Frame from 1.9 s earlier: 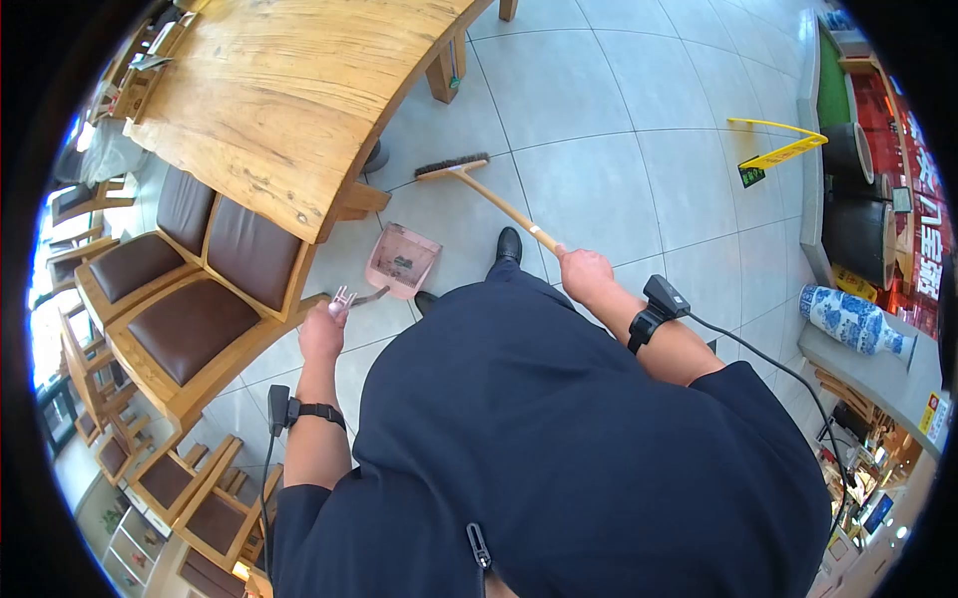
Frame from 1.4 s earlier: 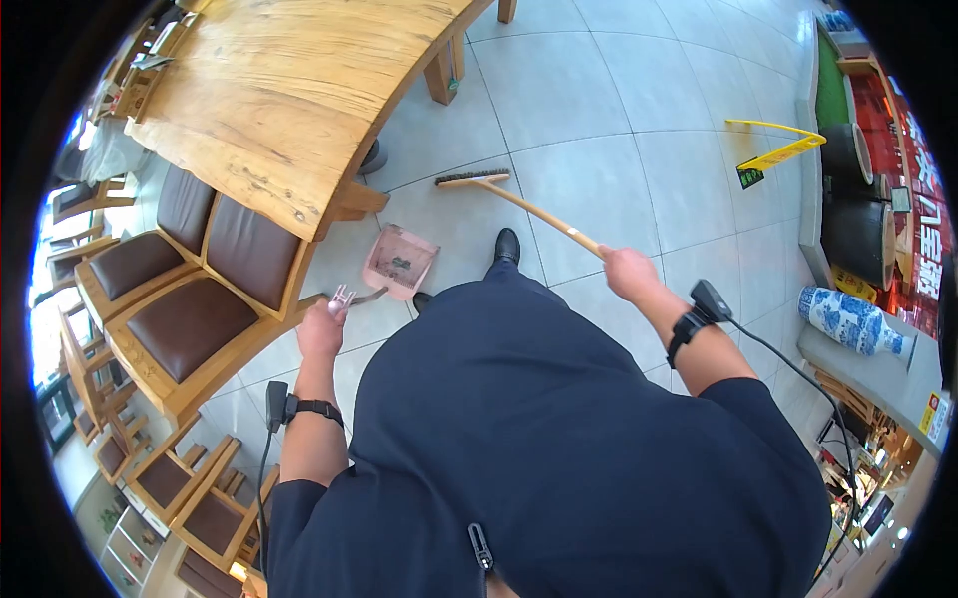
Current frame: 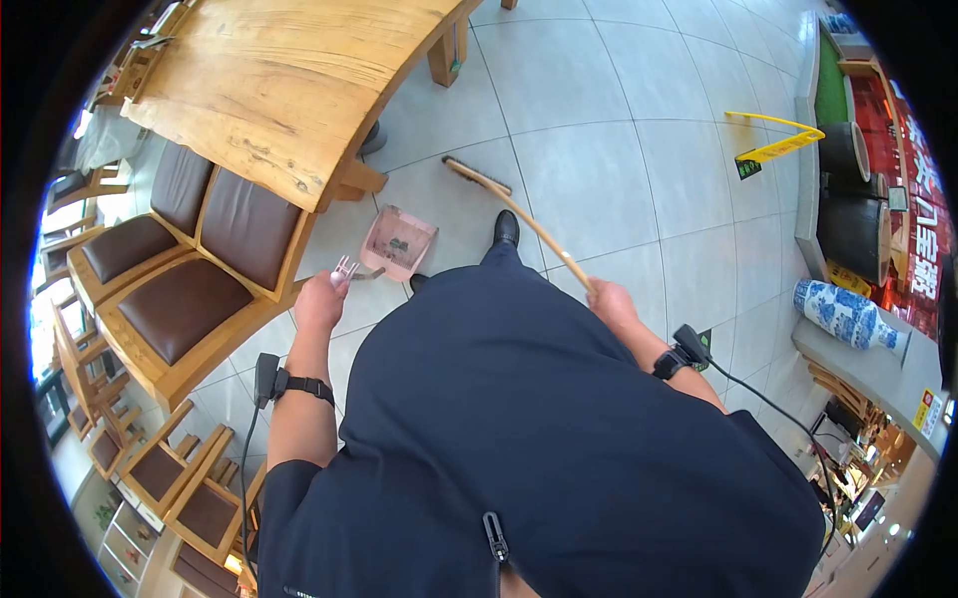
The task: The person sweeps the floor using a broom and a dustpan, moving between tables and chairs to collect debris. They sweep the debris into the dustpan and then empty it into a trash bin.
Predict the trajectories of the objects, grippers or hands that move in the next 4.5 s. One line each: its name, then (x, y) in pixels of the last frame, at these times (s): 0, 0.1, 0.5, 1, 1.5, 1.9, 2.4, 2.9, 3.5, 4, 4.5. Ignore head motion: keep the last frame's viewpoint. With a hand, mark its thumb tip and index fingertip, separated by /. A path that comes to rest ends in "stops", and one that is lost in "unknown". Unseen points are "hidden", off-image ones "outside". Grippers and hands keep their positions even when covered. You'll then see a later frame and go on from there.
wooden broom: (522, 214) (531, 203) (508, 232) (461, 243) (593, 93) (531, 49) (563, 181) (568, 314) (557, 332) (545, 297) (517, 305)
pink long-handled dustpan: (395, 248) (393, 250) (385, 257) (380, 259) (413, 226) (435, 229) (433, 274) (423, 335) (430, 346) (420, 342) (415, 339)
left hand: (344, 284)/(330, 286) (344, 285)/(331, 285) (349, 274)/(337, 272) (346, 278)/(333, 278) (355, 316)/(341, 325) (376, 325)/(362, 335) (375, 347)/(360, 352) (371, 379)/(357, 380) (387, 370)/(374, 368) (388, 365)/(376, 364) (390, 364)/(379, 362)
right hand: (591, 294)/(591, 282) (605, 296)/(606, 280) (552, 310)/(553, 303) (557, 318)/(556, 303) (628, 141)/(627, 150) (569, 86)/(569, 92) (612, 238)/(606, 246) (606, 385)/(602, 377) (569, 389)/(565, 391) (591, 371)/(588, 367) (557, 364)/(555, 361)

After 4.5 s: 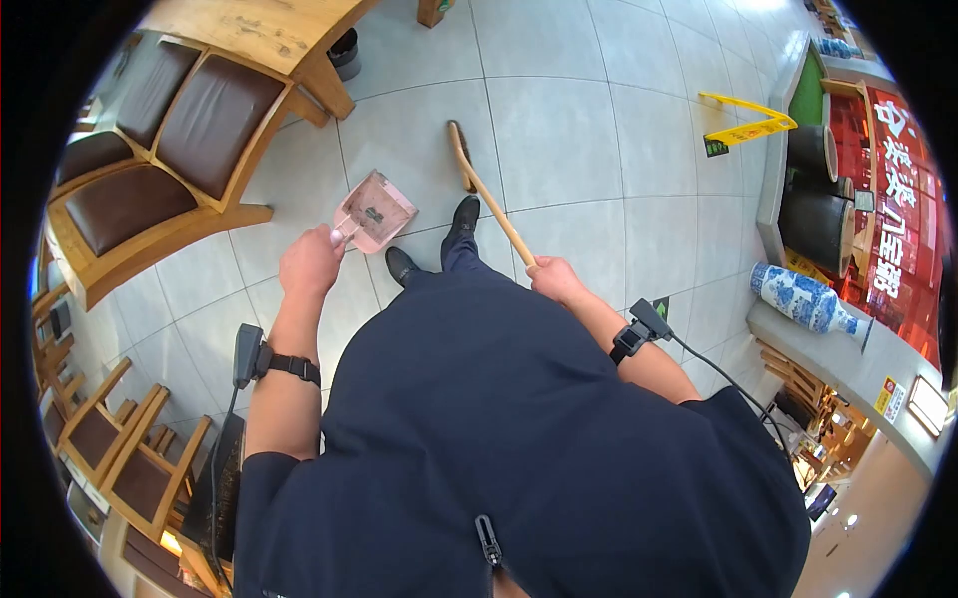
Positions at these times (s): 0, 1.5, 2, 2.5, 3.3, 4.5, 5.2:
wooden broom: (489, 200) (465, 217) (412, 230) (397, 207) (539, 253) (487, 309) (450, 388)
pink long-handled dustpan: (373, 217) hidden (334, 266) (321, 326) (413, 377) (437, 433) (439, 454)
right hand: (531, 268)/(527, 268) (514, 281)/(517, 280) (514, 281)/(513, 268) (476, 243)/(481, 238) (631, 284)/(627, 271) (558, 327)/(560, 317) (534, 365)/(527, 349)

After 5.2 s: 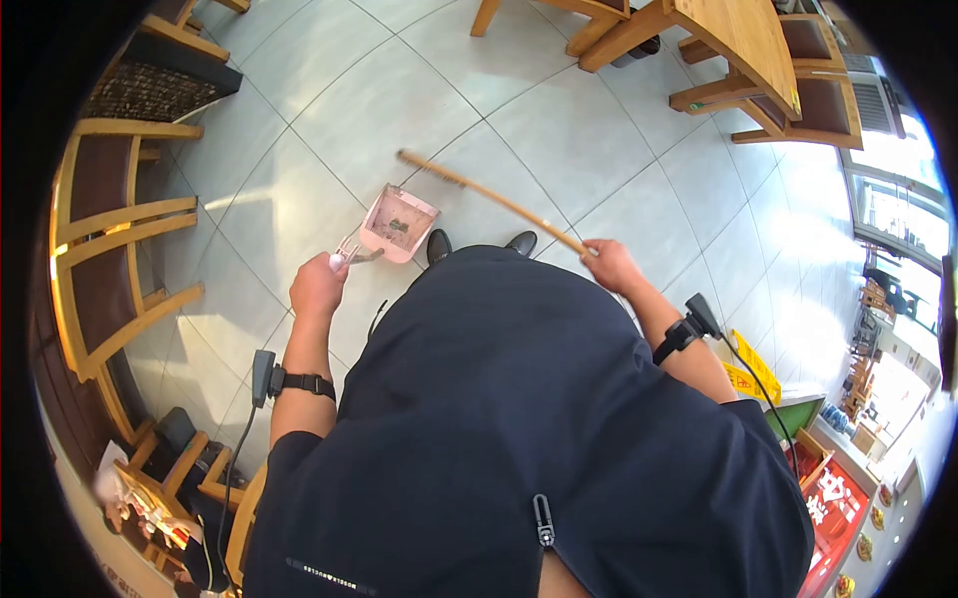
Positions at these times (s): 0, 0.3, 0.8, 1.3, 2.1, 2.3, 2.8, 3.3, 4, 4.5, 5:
wooden broom: (494, 197) (531, 136) (437, 229) (567, 231) (710, 288) (708, 299) (713, 285) (755, 269) (786, 243) (789, 233) (810, 216)
pink long-handled dustpan: (397, 227) (385, 238) (367, 256) (453, 212) (686, 187) (712, 195) (750, 205) (776, 200) (803, 209) (812, 200) (815, 197)
right hand: (585, 255)/(585, 246) (570, 187)/(574, 188) (517, 267)/(519, 265) (602, 315)/(597, 323) (674, 334)/(675, 339) (676, 341)/(675, 347) (683, 314)/(679, 313) (737, 300)/(733, 299) (772, 277)/(770, 282) (781, 264)/(779, 264) (802, 241)/(800, 244)

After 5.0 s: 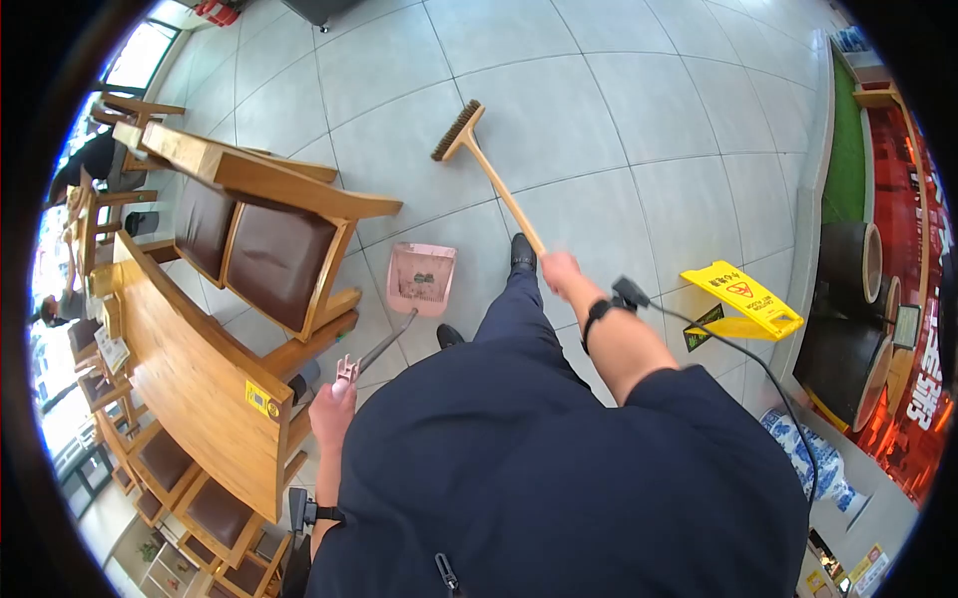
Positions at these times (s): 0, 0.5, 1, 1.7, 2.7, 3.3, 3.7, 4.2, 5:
wooden broom: (498, 185) (540, 185) (501, 67) (601, 20) outside outside (438, 43) outside (471, 119)
pink long-handled dustpan: (419, 283) (457, 184) (420, 89) (412, 41) (399, 27) (385, 63) (388, 67) (401, 74) (460, 187)
left hand: (352, 387)/(339, 397) (369, 304)/(357, 317) (336, 184)/(325, 203) (354, 73)/(340, 86) (361, 46)/(348, 56) (355, 90)/(348, 105) (353, 88)/(343, 104) (390, 114)/(383, 130) (466, 224)/(466, 242)
right hand: (542, 254)/(544, 274) (595, 258)/(602, 276) (551, 132)/(564, 139) (614, 50)/(620, 56) (603, 13)/(603, 16) outside/(500, 2) (528, 15)/(531, 21) outside (534, 62)/(536, 65)

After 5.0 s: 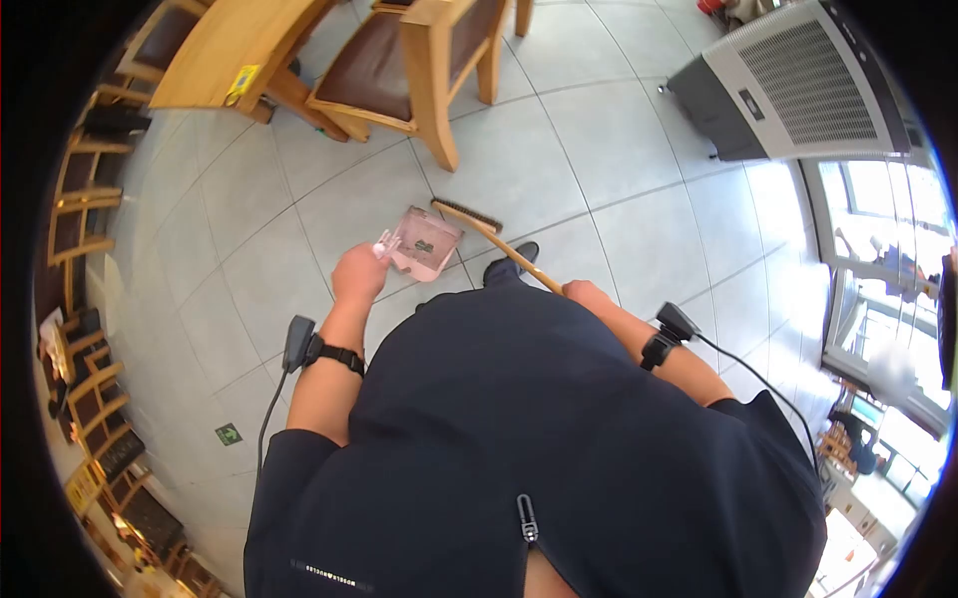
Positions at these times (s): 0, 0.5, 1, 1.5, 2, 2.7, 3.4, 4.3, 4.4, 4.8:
wooden broom: (501, 245) (428, 248) (363, 237) (266, 177) (243, 193) (183, 184) (152, 156) (129, 148) (128, 146) (127, 127)
pink long-handled dustpan: (422, 247) (350, 305) (280, 349) (219, 311) (181, 286) (136, 249) (116, 230) (104, 191) (103, 186) (107, 171)
left hand: (384, 259)/(371, 260) (308, 361)/(305, 369) (295, 431)/(301, 440) (223, 411)/(229, 419) (187, 383)/(195, 390) (132, 321)/(137, 329) (107, 284)/(110, 295) (91, 236)/(92, 244) (90, 232)/(91, 239) (89, 216)/(89, 225)
right hand: (567, 302)/(568, 303) (514, 303)/(520, 300) (429, 253)/(439, 254) (311, 186)/(322, 186) (287, 185)/(294, 184) (204, 177)/(212, 176) (166, 148)/(171, 148) (135, 143)/(141, 142) (134, 140)/(139, 140) (133, 122)/(138, 121)

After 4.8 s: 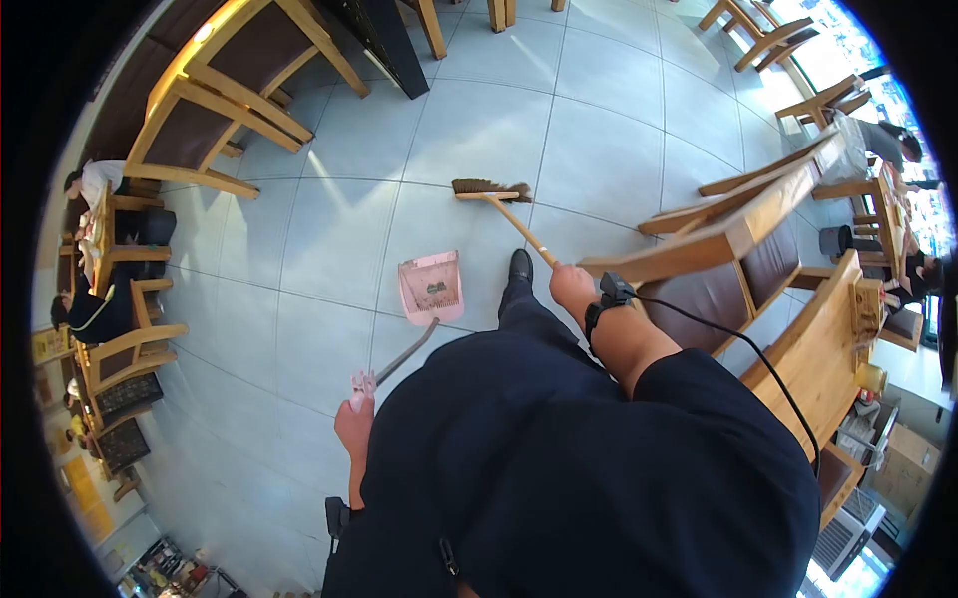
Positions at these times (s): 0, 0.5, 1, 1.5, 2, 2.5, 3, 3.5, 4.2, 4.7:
wooden broom: (515, 223) (535, 167) (500, 98) (495, 39) (499, 51) (539, 48) (479, 61) (490, 48) (452, 43) (431, 105)
pink long-handled dustpan: (431, 290) (420, 179) (418, 110) (411, 69) (428, 49) (428, 48) (423, 50) (405, 65) (389, 95) (373, 120)
left hand: (364, 393)/(359, 409) (347, 277)/(339, 296) (348, 153)/(336, 167) (365, 94)/(353, 102) (390, 65)/(380, 72) (401, 56)/(393, 60) (399, 54)/(392, 58) (376, 75)/(369, 83) (346, 127)/(336, 134) (333, 153)/(325, 161)
right hand: (558, 269)/(561, 274) (589, 254)/(588, 243) (555, 134)/(556, 140) (560, 58)/(561, 59) (563, 59)/(565, 64) (591, 78)/(594, 80) (562, 72)/(567, 77) (549, 60)/(550, 65) (514, 43)/(515, 48) (504, 96)/(506, 103)

